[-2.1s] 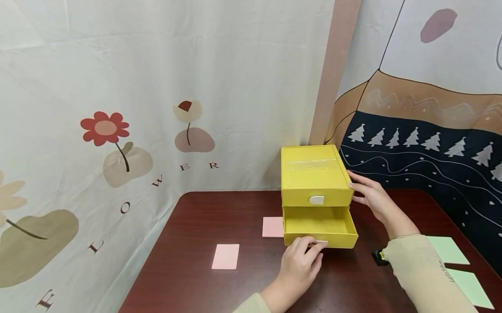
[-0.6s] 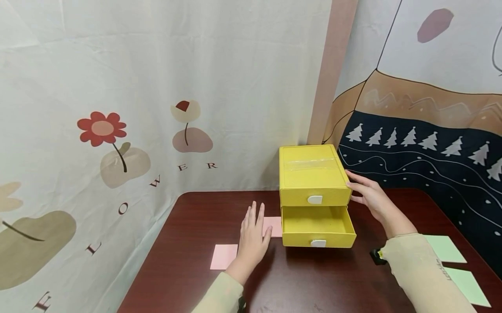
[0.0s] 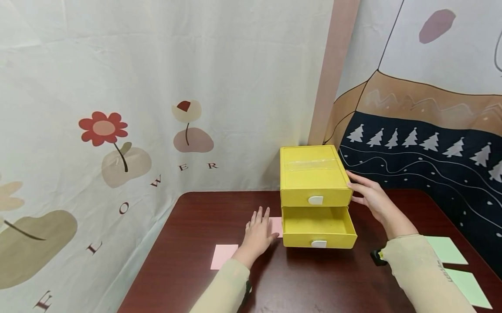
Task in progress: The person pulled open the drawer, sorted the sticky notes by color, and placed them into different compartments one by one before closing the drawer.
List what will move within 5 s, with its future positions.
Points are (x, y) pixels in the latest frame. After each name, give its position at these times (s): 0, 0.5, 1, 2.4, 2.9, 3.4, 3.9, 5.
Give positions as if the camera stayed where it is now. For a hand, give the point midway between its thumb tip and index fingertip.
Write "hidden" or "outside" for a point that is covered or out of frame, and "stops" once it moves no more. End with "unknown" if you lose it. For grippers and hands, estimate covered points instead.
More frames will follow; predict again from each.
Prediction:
pink sticky note pad with white printed back: (274, 227) (274, 227) (275, 226) (267, 225) (267, 225) (268, 224) (266, 221) (264, 218)
left hand: (267, 221) (268, 224) (271, 226) (259, 222) stops

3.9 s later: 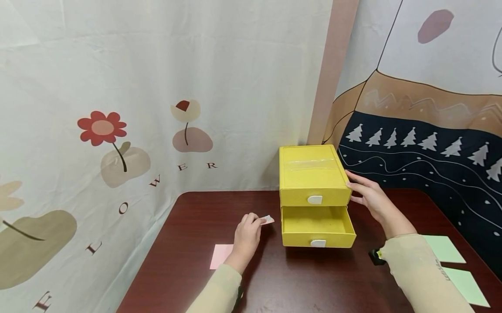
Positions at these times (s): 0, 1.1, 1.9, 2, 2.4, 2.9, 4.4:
pink sticky note pad with white printed back: (265, 221) (263, 217) (270, 214) (271, 214) (276, 215) (288, 217) (310, 214)
left hand: (256, 223) (255, 222) (260, 218) (262, 218) (267, 219) (279, 220) (300, 216)

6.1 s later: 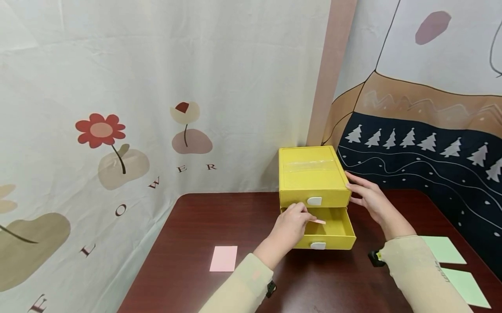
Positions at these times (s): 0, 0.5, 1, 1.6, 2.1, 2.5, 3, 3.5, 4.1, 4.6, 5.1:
left hand: (305, 221) (301, 223) (301, 222) (305, 225) (291, 220) (272, 215) (249, 221) (237, 231) (225, 241) (223, 249) (224, 254)

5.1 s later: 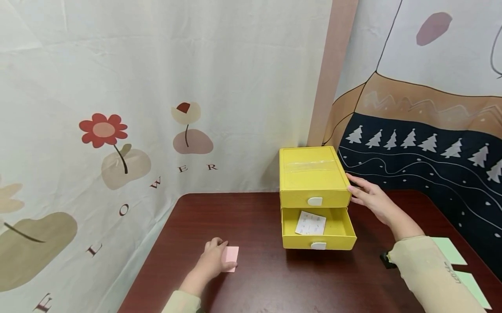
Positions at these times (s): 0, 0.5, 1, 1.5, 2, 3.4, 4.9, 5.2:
pink sticky note pad: (230, 258) (229, 258) (227, 259) (225, 259) (230, 252) (243, 233) (254, 226) (257, 223)
left hand: (225, 254) (225, 255) (222, 253) (217, 248) (219, 244) (232, 236) (242, 229) (245, 228)

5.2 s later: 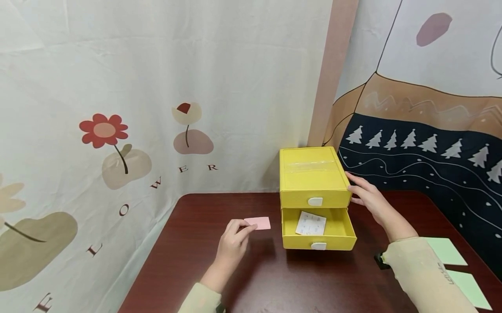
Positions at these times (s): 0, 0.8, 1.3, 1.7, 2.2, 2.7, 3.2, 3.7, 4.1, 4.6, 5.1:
pink sticky note pad: (257, 223) (270, 220) (286, 220) (297, 222) (307, 224) (313, 224) stops
left hand: (245, 228) (259, 226) (276, 227) (285, 227) (294, 225) (300, 224) stops

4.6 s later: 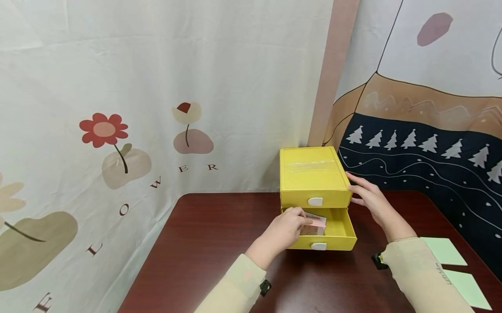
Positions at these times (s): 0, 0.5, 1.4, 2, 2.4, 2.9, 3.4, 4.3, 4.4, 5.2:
yellow drawer with white handle: (318, 233) (318, 233) (318, 233) (318, 232) (318, 230) (318, 227) (317, 225) (316, 222) stops
pink sticky note pad: (315, 223) (312, 226) (310, 225) (310, 225) (310, 225) (309, 221) (309, 218) (309, 214) (309, 213) hidden
left hand: (300, 226) (302, 224) (294, 239) (291, 237) (291, 235) (291, 231) (291, 228) (291, 222) (291, 221) (290, 216)

